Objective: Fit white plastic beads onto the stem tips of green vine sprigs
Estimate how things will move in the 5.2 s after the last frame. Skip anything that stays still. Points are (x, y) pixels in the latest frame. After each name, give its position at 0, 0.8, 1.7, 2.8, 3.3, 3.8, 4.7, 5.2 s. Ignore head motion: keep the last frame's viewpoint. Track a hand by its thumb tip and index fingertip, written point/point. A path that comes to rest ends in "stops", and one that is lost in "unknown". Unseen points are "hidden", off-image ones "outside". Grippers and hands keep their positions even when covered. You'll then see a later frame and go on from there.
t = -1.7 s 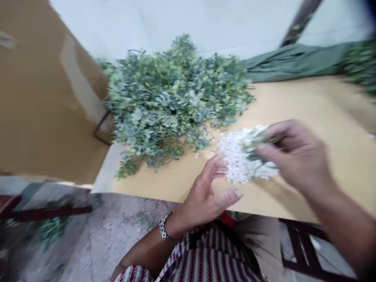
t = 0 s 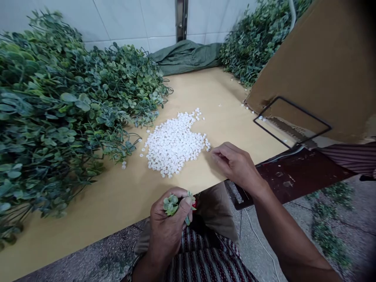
green vine sprig: (176, 205) (177, 200) (182, 195) (191, 196) (192, 196) (192, 196) (190, 195) (199, 201)
white plastic bead: hidden (209, 148) (203, 181) (208, 189) (207, 189) (205, 188) (205, 190) hidden
left hand: (191, 195)/(188, 199) (193, 193)/(190, 196) (197, 191)/(194, 192) (201, 196)/(203, 198) (200, 194)/(203, 198) (201, 191)/(203, 198) (205, 194)/(201, 195) (211, 202)/(206, 207)
right hand: (214, 158)/(209, 159) (214, 152)/(210, 155) (204, 180)/(207, 183) (209, 189)/(210, 193) (208, 191)/(206, 193) (207, 192)/(205, 193) (216, 190)/(212, 188) (210, 190)/(203, 188)

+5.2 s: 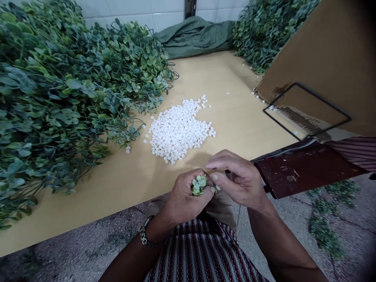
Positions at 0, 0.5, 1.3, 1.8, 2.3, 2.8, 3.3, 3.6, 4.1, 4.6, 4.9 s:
green vine sprig: (201, 185) (204, 182) (192, 172) (204, 178) (204, 179) (204, 178) (203, 178) (204, 179) (204, 179) (207, 183) (204, 178)
white plastic bead: hidden hidden (206, 176) (221, 191) (221, 187) (222, 188) (221, 194) (221, 195) (221, 196) (221, 200) (218, 194)
white plastic bead: hidden hidden (213, 131) (214, 167) (214, 168) (212, 167) (213, 168) (214, 170) (214, 170) (214, 171) (212, 167)
left hand: (213, 187)/(208, 192) (211, 181)/(211, 185) (196, 162)/(195, 167) (208, 172)/(206, 174) (206, 173)/(207, 173) (205, 174)/(206, 175) (207, 173)/(210, 178) (208, 174)/(210, 180) (208, 173)/(211, 179) (209, 175)/(213, 182) (207, 172)/(209, 179)
right hand: (213, 175)/(206, 173) (217, 175)/(215, 182) (217, 135)/(215, 140) (216, 166)/(217, 170) (216, 167)/(216, 171) (215, 168)/(215, 171) (216, 170)/(214, 173) (216, 173)/(214, 175) (216, 174)/(213, 174) (217, 173)/(213, 175) (215, 173)/(212, 171)

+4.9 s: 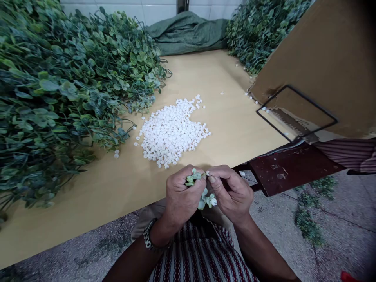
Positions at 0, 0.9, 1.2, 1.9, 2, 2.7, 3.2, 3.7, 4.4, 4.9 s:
green vine sprig: (199, 185) (200, 187) (203, 193) (190, 184) (189, 183) (188, 184) (189, 184) (189, 183) (192, 188) (195, 189)
white plastic bead: (214, 201) (214, 207) (217, 216) (197, 202) (195, 199) (194, 200) (194, 201) (194, 203) (196, 212) (199, 212)
white plastic bead: (207, 173) (209, 177) hidden hidden hidden hidden (199, 179) (200, 180) (202, 189) (202, 194)
white plastic bead: hidden hidden hidden hidden hidden hidden hidden (205, 136) (204, 173) (204, 173)
left hand: (202, 178)/(204, 185) (207, 178)/(207, 184) (208, 187)/(209, 189) (192, 173)/(194, 177) (191, 171)/(192, 175) (194, 173)/(194, 174) (192, 172)/(194, 176) (192, 172)/(194, 176) (197, 177)/(198, 180) (200, 179)/(205, 185)
right hand: (210, 178)/(207, 177) (217, 176)/(214, 172) (210, 175)/(210, 183) (218, 134)/(214, 136) (214, 132)/(209, 133) (213, 134)/(211, 139) (212, 134)/(206, 136) (209, 135)/(206, 139) (203, 172)/(205, 175) (205, 172)/(207, 176)

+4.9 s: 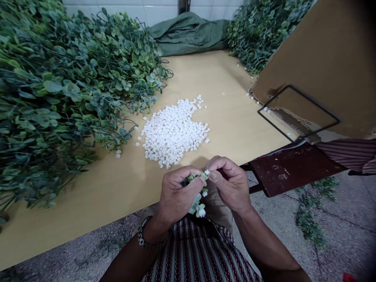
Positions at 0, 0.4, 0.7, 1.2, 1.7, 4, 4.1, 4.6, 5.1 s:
green vine sprig: hidden hidden hidden hidden hidden (119, 125) (116, 125) (110, 167) (139, 190)
white plastic bead: (202, 212) (205, 210) (208, 209) (209, 210) (210, 209) hidden hidden hidden hidden
left hand: (203, 178)/(208, 185) (201, 175)/(205, 183) (199, 176)/(203, 184) (198, 176)/(203, 183) (198, 176)/(204, 184) (160, 248)/(173, 249) (121, 210)/(137, 199) (114, 171)/(128, 159) (149, 191)/(156, 171)
right hand: (207, 171)/(210, 176) (208, 171)/(208, 175) (208, 173)/(206, 174) (208, 172)/(206, 173) (207, 171)/(206, 173) (130, 128)/(133, 129) (128, 124)/(130, 124) (141, 164)/(137, 166) (164, 216)/(163, 210)

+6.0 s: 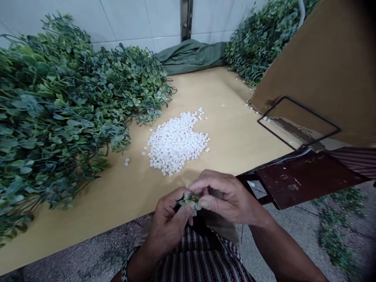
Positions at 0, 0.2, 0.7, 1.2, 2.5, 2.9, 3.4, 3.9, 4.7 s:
green vine sprig: (190, 201) (184, 194) (181, 192) (181, 190) (190, 185) (191, 186) (191, 186) (191, 187) (195, 191)
white plastic bead: hidden (207, 150) (211, 150) (212, 152) (207, 177) (205, 177) (205, 179) (203, 179) hidden
left hand: (200, 200)/(196, 213) (192, 189)/(189, 197) (189, 192)/(188, 190) (192, 190)/(186, 192) (200, 181)/(201, 183) (200, 184)/(202, 189) (199, 184)/(202, 191) (198, 183)/(201, 191) (207, 192)/(202, 192)
right hand: (199, 193)/(192, 192) (212, 151)/(207, 150) (214, 150)/(212, 153) (216, 152)/(215, 155) (207, 178)/(207, 179) (206, 178)/(207, 180) (206, 179)/(206, 181) (206, 182)/(202, 181) (206, 187)/(201, 189)

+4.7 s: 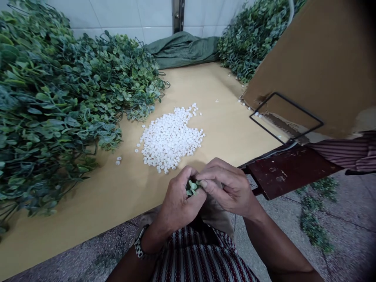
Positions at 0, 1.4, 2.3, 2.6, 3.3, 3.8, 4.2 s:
green vine sprig: (193, 186) (187, 181) (192, 188) stops
white plastic bead: hidden (202, 178) (211, 190) (211, 189) (211, 189) (212, 192) (212, 193)
white plastic bead: hidden (202, 134) (206, 177) stops
left hand: (204, 187)/(199, 188) (193, 175)/(191, 179) (199, 184)/(203, 188) stops
right hand: (203, 182)/(198, 184) (207, 133)/(204, 137) (207, 178)/(209, 180) (207, 178)/(208, 181) (208, 178)/(208, 181) (207, 180)/(205, 183) (207, 182)/(205, 184)

